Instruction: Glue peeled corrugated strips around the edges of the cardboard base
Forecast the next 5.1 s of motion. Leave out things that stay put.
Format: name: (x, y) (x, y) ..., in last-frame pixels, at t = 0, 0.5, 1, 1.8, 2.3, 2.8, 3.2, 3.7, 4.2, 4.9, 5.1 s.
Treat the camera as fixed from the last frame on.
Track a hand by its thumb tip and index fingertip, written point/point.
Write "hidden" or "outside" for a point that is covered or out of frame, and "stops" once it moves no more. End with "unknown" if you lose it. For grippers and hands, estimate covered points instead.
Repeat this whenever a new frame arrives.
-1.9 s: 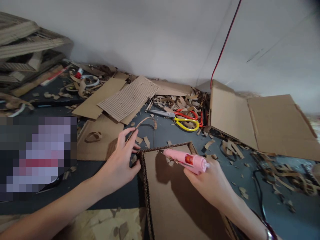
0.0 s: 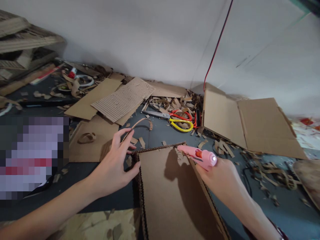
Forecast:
pink hot glue gun: (200, 156) (202, 156) (203, 155) (208, 152) (205, 136) stops
thin corrugated cardboard strip: (139, 121) (140, 120) (139, 121) (139, 121) (146, 123) (154, 134) (161, 147) (158, 146) (158, 148) stops
cardboard base with corrugated rim: (174, 196) (174, 196) (174, 196) (174, 196) (174, 196) (169, 194) (163, 199) stops
left hand: (137, 159)/(138, 131) (138, 160)/(139, 131) (138, 160)/(139, 130) (137, 159)/(138, 129) (137, 153)/(137, 127) (132, 148)/(142, 136) (134, 153)/(146, 148) (135, 147)/(138, 144) (133, 148)/(138, 147) (133, 148)/(137, 151) (131, 148)/(135, 150)
right hand: (202, 161)/(197, 164) (203, 160)/(202, 164) (205, 160)/(206, 166) (204, 161)/(211, 172) (193, 140)/(193, 135) (191, 176)/(195, 181) (168, 171)/(178, 163) (185, 145)/(177, 145) (189, 147)/(181, 148) (187, 147)/(179, 149) (185, 147)/(176, 148)

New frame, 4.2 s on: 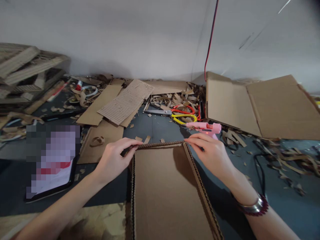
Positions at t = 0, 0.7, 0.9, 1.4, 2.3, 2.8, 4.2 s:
left hand: (137, 146)/(142, 145) (137, 147)/(141, 149) (134, 147)/(139, 149) (132, 144)/(136, 147) (135, 149)/(137, 147) (132, 147)/(136, 148) (134, 146)/(138, 145)
right hand: (191, 141)/(183, 142) (189, 141)/(182, 144) (187, 141)/(178, 143) (185, 141)/(177, 143) (183, 141)/(178, 143) (183, 141)/(178, 143) (180, 141)/(175, 143)

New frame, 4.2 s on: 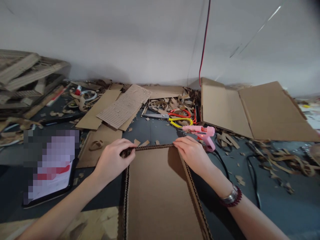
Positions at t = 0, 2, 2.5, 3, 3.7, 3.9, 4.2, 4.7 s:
pink hot glue gun: (202, 132) (202, 132) (202, 132) (202, 132) (221, 142) (238, 147) (240, 146) (240, 146)
thin corrugated cardboard strip: (154, 147) (149, 141) (144, 146) (138, 154) (129, 159) (126, 157) (131, 134) (131, 134)
cardboard base with corrugated rim: (158, 192) (161, 187) (172, 185) (171, 183) (167, 179) (165, 171) (165, 165) (165, 165)
left hand: (133, 149)/(137, 148) (130, 142)/(130, 142) (137, 152)/(130, 160) (147, 222)/(165, 199) (147, 209)/(161, 194) (153, 202)/(164, 182) (150, 159)/(148, 142) (121, 117)/(110, 114)

